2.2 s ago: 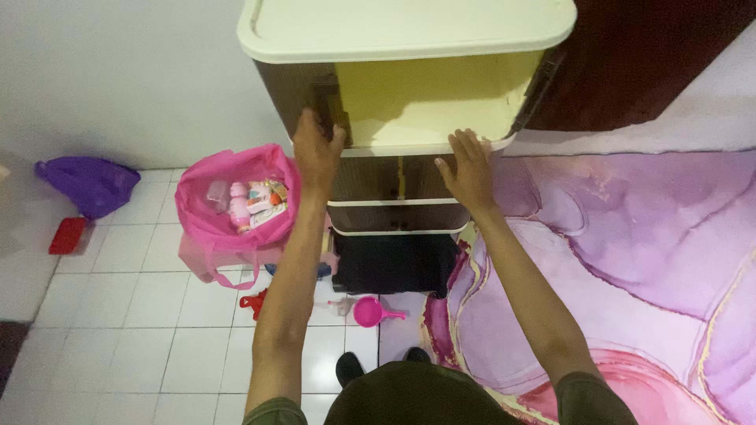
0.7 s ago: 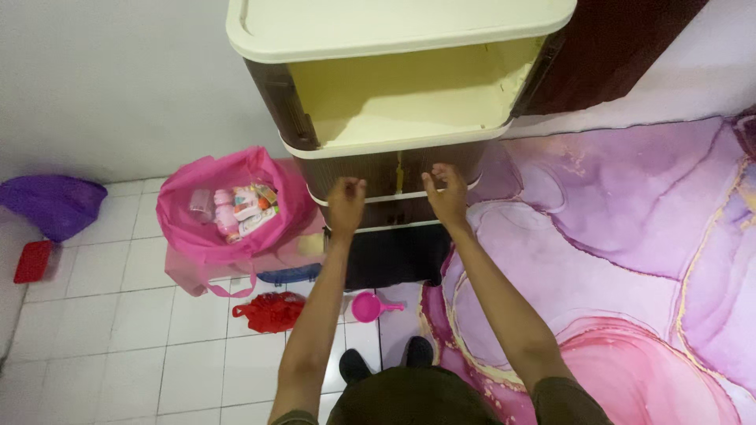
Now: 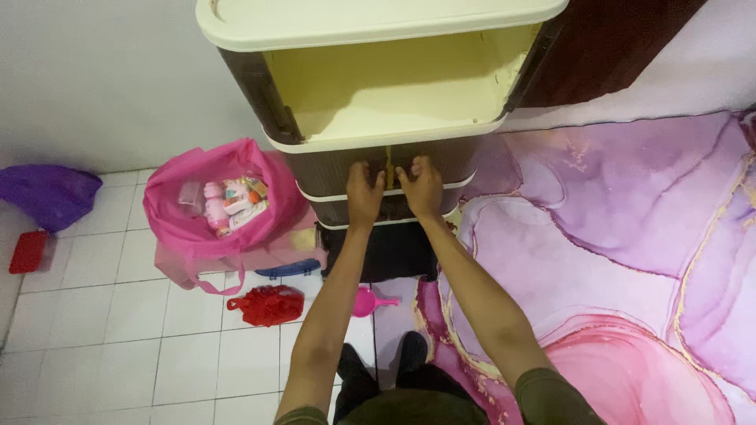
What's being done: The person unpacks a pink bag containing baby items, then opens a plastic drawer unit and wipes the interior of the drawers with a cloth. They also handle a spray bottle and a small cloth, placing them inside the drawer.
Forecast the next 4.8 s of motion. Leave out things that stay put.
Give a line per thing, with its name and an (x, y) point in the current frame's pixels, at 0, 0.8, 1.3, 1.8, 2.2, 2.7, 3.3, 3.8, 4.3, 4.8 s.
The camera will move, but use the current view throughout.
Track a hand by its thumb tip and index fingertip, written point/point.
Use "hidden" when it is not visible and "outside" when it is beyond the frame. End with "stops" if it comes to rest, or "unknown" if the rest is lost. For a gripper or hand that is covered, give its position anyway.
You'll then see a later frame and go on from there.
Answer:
dark brown ribbed sliding door: (340, 172) (332, 171) (327, 168) (326, 167) (328, 170) (338, 165) (328, 154) (314, 153) (304, 155) (301, 164)
dark brown ribbed sliding door: (435, 161) (453, 154) (468, 149) (480, 146) (482, 146) (491, 141) stops
left hand: (382, 173)/(369, 165) (376, 164)/(365, 163) (374, 164)/(362, 160) (373, 164)/(363, 162) (378, 166)/(364, 164) (376, 167)/(346, 158) (355, 160)/(315, 150) (327, 160)/(279, 138) (316, 165)/(287, 132) (305, 137)/(248, 103)
right hand: (398, 169)/(414, 164) (433, 160)/(445, 157) (464, 155)/(473, 146) (479, 147)/(486, 136) (471, 154)/(497, 140) (392, 211)/(397, 180) (386, 205)/(395, 174) (381, 201)/(392, 173) (387, 203)/(397, 176) (365, 182)/(366, 161)

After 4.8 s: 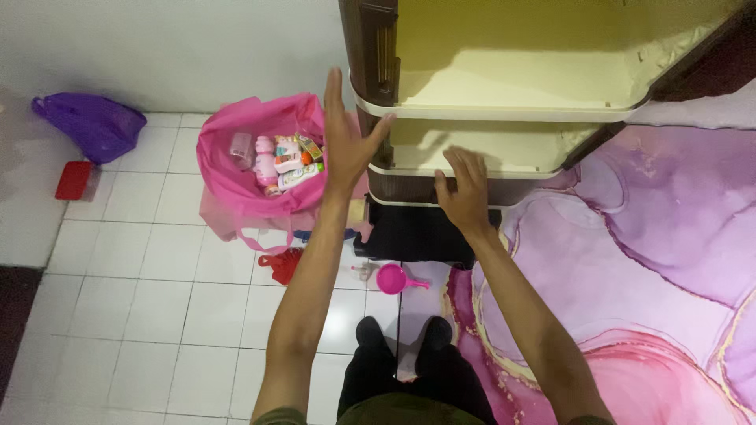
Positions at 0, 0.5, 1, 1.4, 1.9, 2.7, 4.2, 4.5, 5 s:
dark brown ribbed sliding door: (373, 53) (367, 53) (350, 49) stops
dark brown ribbed sliding door: (699, 57) (699, 57) (699, 57) (699, 57) (699, 57) (699, 57) (699, 57) (699, 57) (736, 47)
dark brown ribbed sliding door: (378, 144) (378, 144) (378, 144) (378, 144) (378, 144) (372, 133) (361, 137) stops
dark brown ribbed sliding door: (593, 144) (593, 144) (593, 144) (593, 144) (593, 144) (593, 144) (584, 140) (571, 146) (571, 146)
left hand: (391, 119)/(334, 72) (375, 86)/(343, 49) (353, 67)/(344, 38) (347, 59)/(340, 31) (354, 114)/(337, 91) (386, 146)/(361, 115) (504, 135)/(506, 125) (578, 123)/(586, 103) (577, 117)/(578, 109)
right hand: (439, 175)/(446, 153) (425, 154)/(434, 114) (428, 154)/(437, 116) (428, 153)/(437, 118) (426, 159)/(436, 124) (416, 204)/(423, 174) (578, 146)/(584, 138) (646, 99)/(661, 82) (647, 84)/(650, 72)

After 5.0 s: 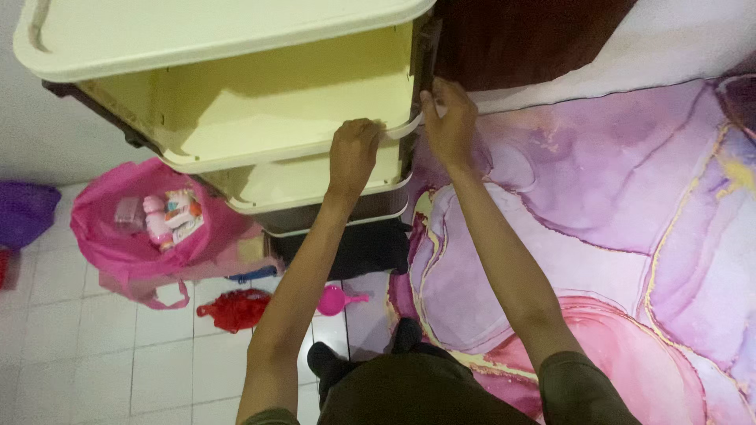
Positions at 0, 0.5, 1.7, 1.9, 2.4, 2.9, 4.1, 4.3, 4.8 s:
dark brown ribbed sliding door: (408, 153) (408, 153) (418, 138) (420, 134) stops
left hand: (380, 133)/(379, 126) (377, 136)/(375, 124) (359, 155)/(361, 129) (359, 154)/(361, 128) (365, 166)/(355, 136) (285, 268)/(266, 247) (201, 302)/(196, 292) (219, 288)/(214, 276) (248, 268)/(240, 251)
right hand: (426, 92)/(426, 80) (430, 77)/(434, 64) (427, 135)/(422, 116) (427, 128)/(420, 108) (422, 149)/(427, 135) (357, 223)/(356, 209) (248, 273)/(251, 263) (259, 262)/(264, 254) (256, 249)/(268, 250)

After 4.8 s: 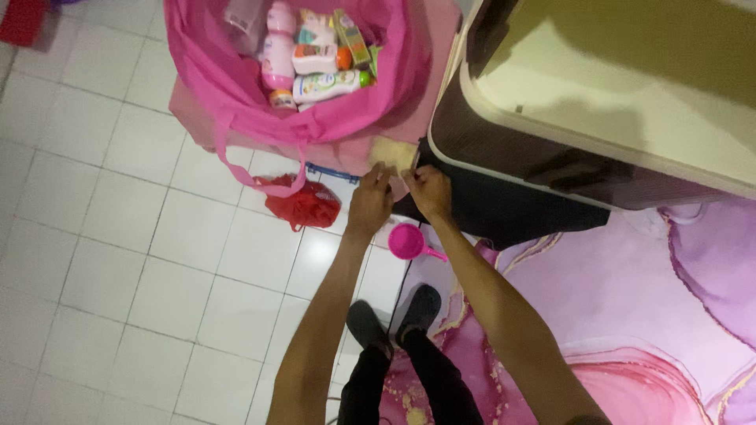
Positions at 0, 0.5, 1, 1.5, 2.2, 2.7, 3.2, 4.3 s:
small pale yellow cloth: (393, 155) (395, 153) (408, 160) (403, 167) (445, 190) (571, 240) (637, 291) outside
left hand: (389, 195)/(390, 171) (390, 194)/(389, 166) (407, 180)/(400, 150) (400, 172)/(401, 166) (417, 197)/(420, 183) (572, 285)/(560, 232) (592, 273)/(593, 243) (755, 391)/outside
right hand: (405, 175)/(415, 180) (404, 169)/(411, 168) (404, 166)/(406, 166) (415, 171)/(419, 155) (474, 190)/(471, 177) (574, 235)/(565, 218) (664, 277)/(664, 259) (733, 317)/outside

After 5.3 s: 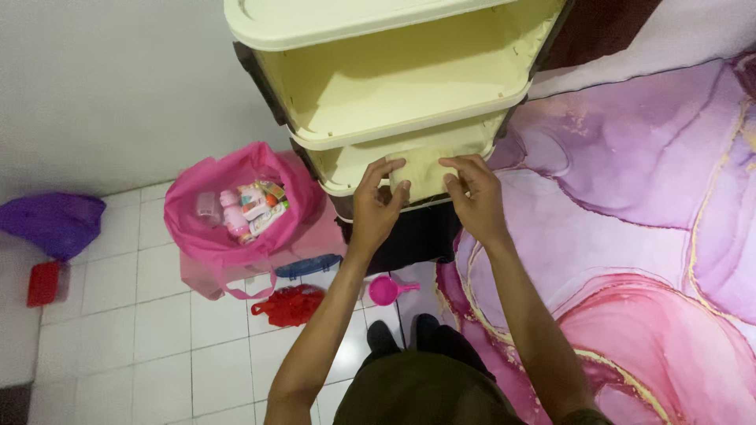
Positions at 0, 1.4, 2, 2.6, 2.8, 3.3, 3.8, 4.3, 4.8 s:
small pale yellow cloth: (422, 172) (418, 124) stops
left hand: (407, 182)/(401, 161) (395, 161)/(388, 147) (351, 231)/(332, 213) (300, 279)/(282, 256) (303, 289)/(288, 266) (332, 294)/(322, 275) (343, 291)/(337, 277) (352, 285)/(354, 277) (352, 290)/(352, 281)
right hand: (448, 176)/(441, 160) (440, 151)/(439, 133) (401, 210)/(398, 186) (356, 272)/(361, 247) (359, 281)/(364, 258) (368, 284)/(372, 267) (366, 287)/(368, 274) (362, 285)/(363, 275) (362, 290)/(362, 284)

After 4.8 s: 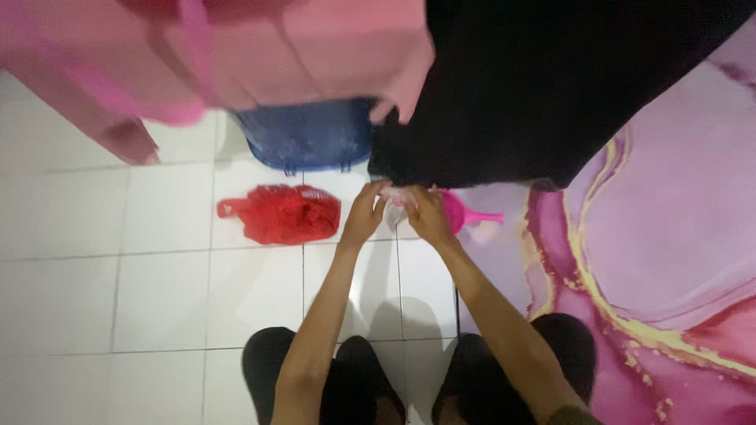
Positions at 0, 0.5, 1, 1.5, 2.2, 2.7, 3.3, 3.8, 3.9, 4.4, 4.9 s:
clear spray bottle with pink nozzle: (396, 205) (466, 188) hidden hidden hidden hidden hidden hidden hidden hidden hidden
left hand: (385, 196)/(387, 178) (473, 236)/(425, 158) unknown
right hand: (406, 199)/(405, 188) (480, 180)/(493, 167) unknown

